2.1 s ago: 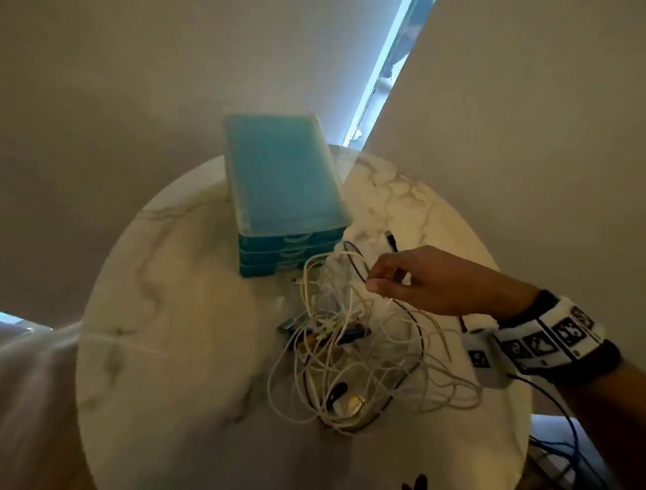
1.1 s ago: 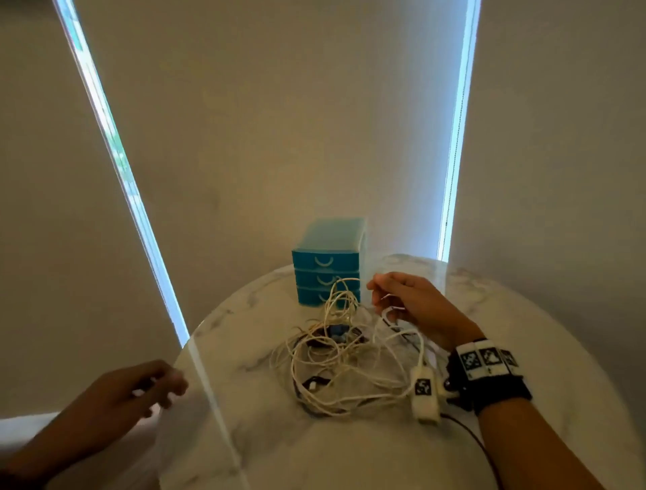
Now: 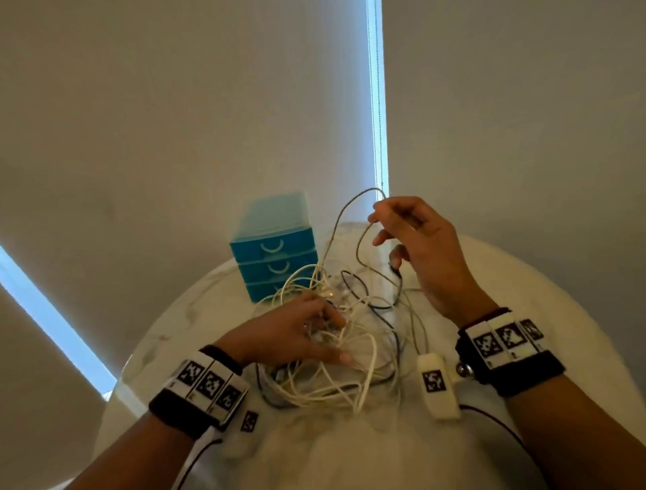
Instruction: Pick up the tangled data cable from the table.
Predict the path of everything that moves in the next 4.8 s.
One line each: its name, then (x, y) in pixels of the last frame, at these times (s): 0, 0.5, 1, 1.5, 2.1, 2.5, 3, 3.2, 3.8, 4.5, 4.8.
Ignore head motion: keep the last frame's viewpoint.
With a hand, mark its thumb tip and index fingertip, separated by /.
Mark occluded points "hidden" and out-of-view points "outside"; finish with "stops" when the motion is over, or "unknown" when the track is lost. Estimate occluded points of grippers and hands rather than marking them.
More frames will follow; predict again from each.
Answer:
tangled bundle of white and dark data cables: (333, 343) (339, 339) (323, 348) (325, 343) (334, 341) (329, 348) (316, 341) (314, 340) (316, 340) (322, 345) (322, 345)
left hand: (347, 360)/(346, 325) (353, 297)/(341, 287) (288, 270)/(287, 274) (228, 212)/(237, 211) (254, 265)/(265, 264) (297, 280)/(300, 261) (239, 275)/(244, 294) (230, 278)/(232, 301) (250, 288)/(259, 278) (241, 277)/(287, 277) (232, 260)/(276, 271)
right hand: (384, 211)/(379, 211) (365, 248)/(356, 247) (317, 307)/(327, 285) (330, 317)/(343, 286) (384, 241)/(385, 250) (357, 248)/(340, 248) (348, 312)/(328, 292) (346, 251)/(344, 245) (312, 161)/(309, 163) (339, 271)/(330, 254) (335, 287)/(326, 276)

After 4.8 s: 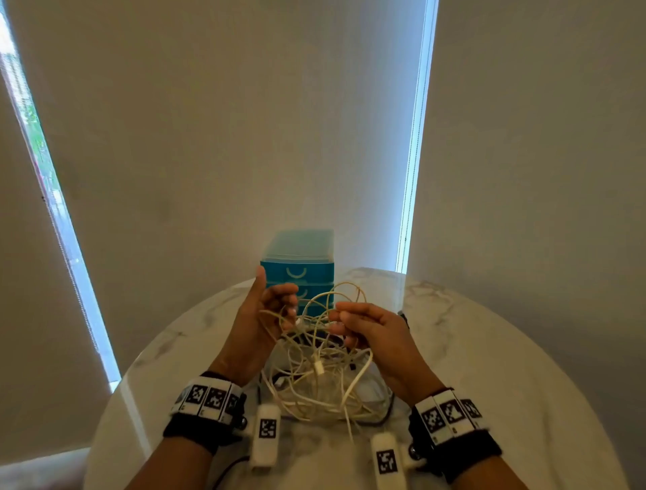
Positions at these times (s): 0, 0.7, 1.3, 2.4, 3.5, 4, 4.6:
tangled bundle of white and dark data cables: (323, 367) (319, 371) (315, 365) (310, 369) (307, 365) (331, 369) (321, 359)
left hand: (263, 272)/(297, 290) (278, 276)/(297, 281) (249, 217)/(254, 198) (214, 295)/(214, 287) (253, 240)/(269, 250) (347, 367)/(339, 369) (302, 277)/(287, 287)
right hand: (344, 316)/(339, 305) (341, 302)/(336, 304) (422, 222)/(380, 245) (329, 235)/(316, 234) (310, 290)/(309, 282) (352, 244)/(348, 231) (379, 267)/(369, 252)

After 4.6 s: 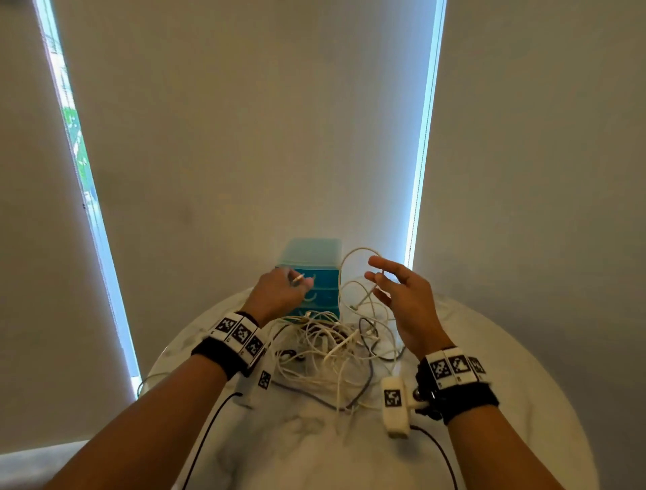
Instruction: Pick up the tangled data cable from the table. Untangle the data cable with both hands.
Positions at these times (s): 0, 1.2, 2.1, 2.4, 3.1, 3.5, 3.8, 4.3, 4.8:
tangled bundle of white and dark data cables: (328, 354) (325, 353) (315, 352) (315, 353) (318, 357) (314, 357) (321, 351) stops
left hand: (313, 281)/(300, 289) (326, 246)/(327, 268) (321, 255)/(324, 258) (329, 272)/(317, 245) (303, 276)/(301, 333) (345, 260)/(325, 277) (328, 222)/(338, 212) (356, 284)/(351, 290) (327, 225)/(328, 225)
right hand: (381, 274)/(373, 261) (333, 270)/(340, 257) (341, 260)/(337, 257) (332, 268)/(330, 262) (380, 240)/(378, 239) (324, 311)/(334, 304) (362, 251)/(352, 270) (365, 245)/(361, 238) (334, 303)/(342, 310)

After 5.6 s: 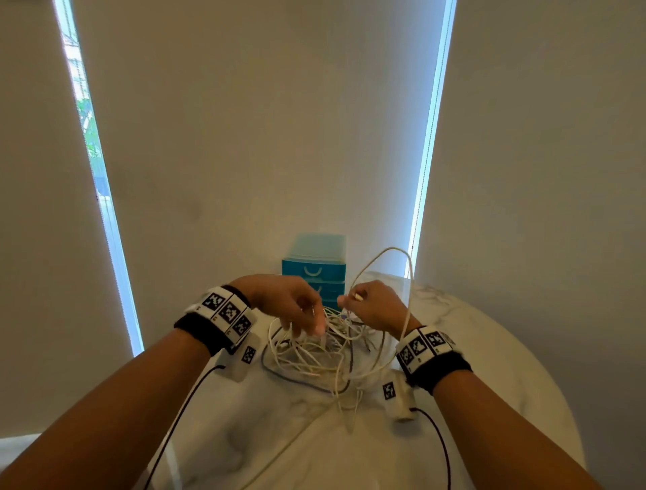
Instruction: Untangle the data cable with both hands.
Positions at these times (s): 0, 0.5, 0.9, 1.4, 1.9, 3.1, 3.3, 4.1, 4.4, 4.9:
tangled bundle of white and dark data cables: (321, 349) (323, 343) (326, 341) (323, 333) (325, 337) (319, 345) (316, 346) (315, 348) (312, 346) (329, 350)
left hand: (315, 328)/(318, 325) (312, 344)/(319, 337) (360, 280)/(357, 282) (328, 236)/(329, 241) (333, 342)/(337, 332) (279, 246)/(279, 243) (170, 242)/(162, 215) (272, 270)/(250, 306) (223, 205)/(216, 225) (357, 266)/(353, 283)
right hand: (338, 299)/(351, 313) (409, 193)/(391, 194) (378, 213)/(366, 214) (341, 316)/(347, 306) (381, 262)/(369, 255) (408, 248)/(395, 235) (414, 214)/(398, 218) (414, 220)/(394, 239) (386, 239)/(359, 248) (383, 275)/(357, 274)

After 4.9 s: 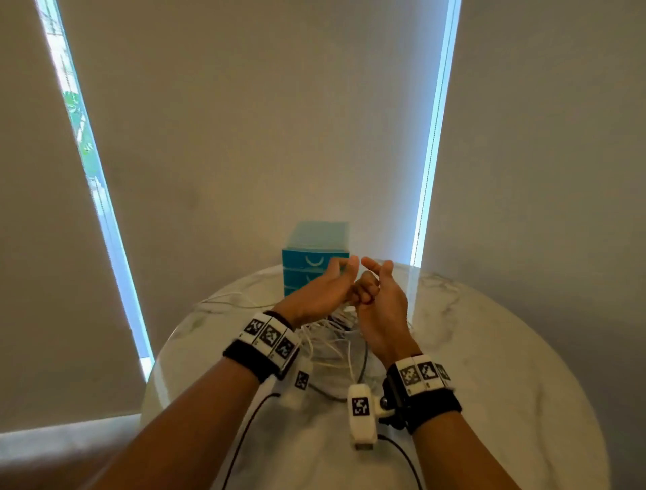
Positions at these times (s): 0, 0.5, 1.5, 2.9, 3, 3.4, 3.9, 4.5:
tangled bundle of white and dark data cables: (333, 343) (337, 336) (336, 337) (331, 333) (325, 331) (318, 325) (333, 333) (328, 336)
left hand: (362, 254)/(358, 272) (364, 280)/(368, 276) (331, 265)/(343, 279) (345, 284)/(345, 286) (314, 255)/(317, 259) (286, 246)/(293, 249) (337, 301)/(337, 301) (359, 307)/(363, 303)
right hand: (390, 263)/(362, 263) (380, 270)/(367, 272) (363, 275)/(365, 277) (375, 255)/(377, 251) (360, 271)/(363, 267) (357, 282)/(355, 284) (402, 264)/(395, 257) (377, 243)/(357, 249)

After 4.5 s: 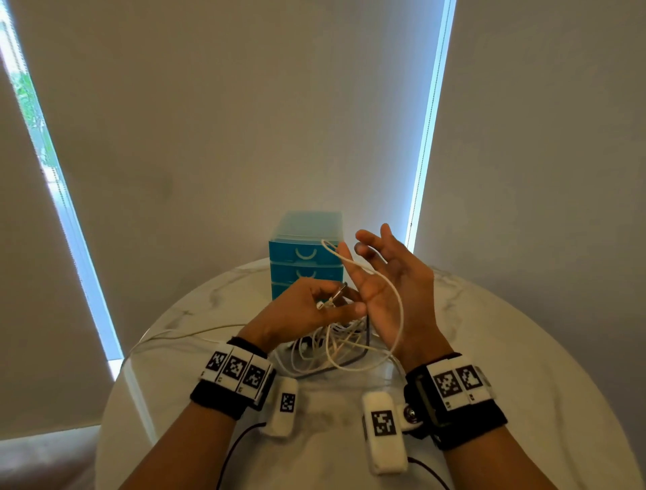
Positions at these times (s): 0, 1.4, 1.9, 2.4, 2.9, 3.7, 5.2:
tangled bundle of white and dark data cables: (325, 341) (314, 329) (318, 321) (315, 326) (325, 338) (334, 347) (324, 358)
left hand: (361, 306)/(364, 301) (308, 243)/(310, 247) (268, 239)/(276, 238) (294, 245)/(314, 241) (324, 284)/(337, 290) (305, 277)/(304, 272) (336, 275)/(350, 244)
right hand: (384, 232)/(358, 239) (322, 290)/(330, 270) (450, 252)/(446, 245) (331, 286)/(331, 284) (411, 226)/(403, 216) (461, 250)/(457, 237) (363, 265)/(351, 271)

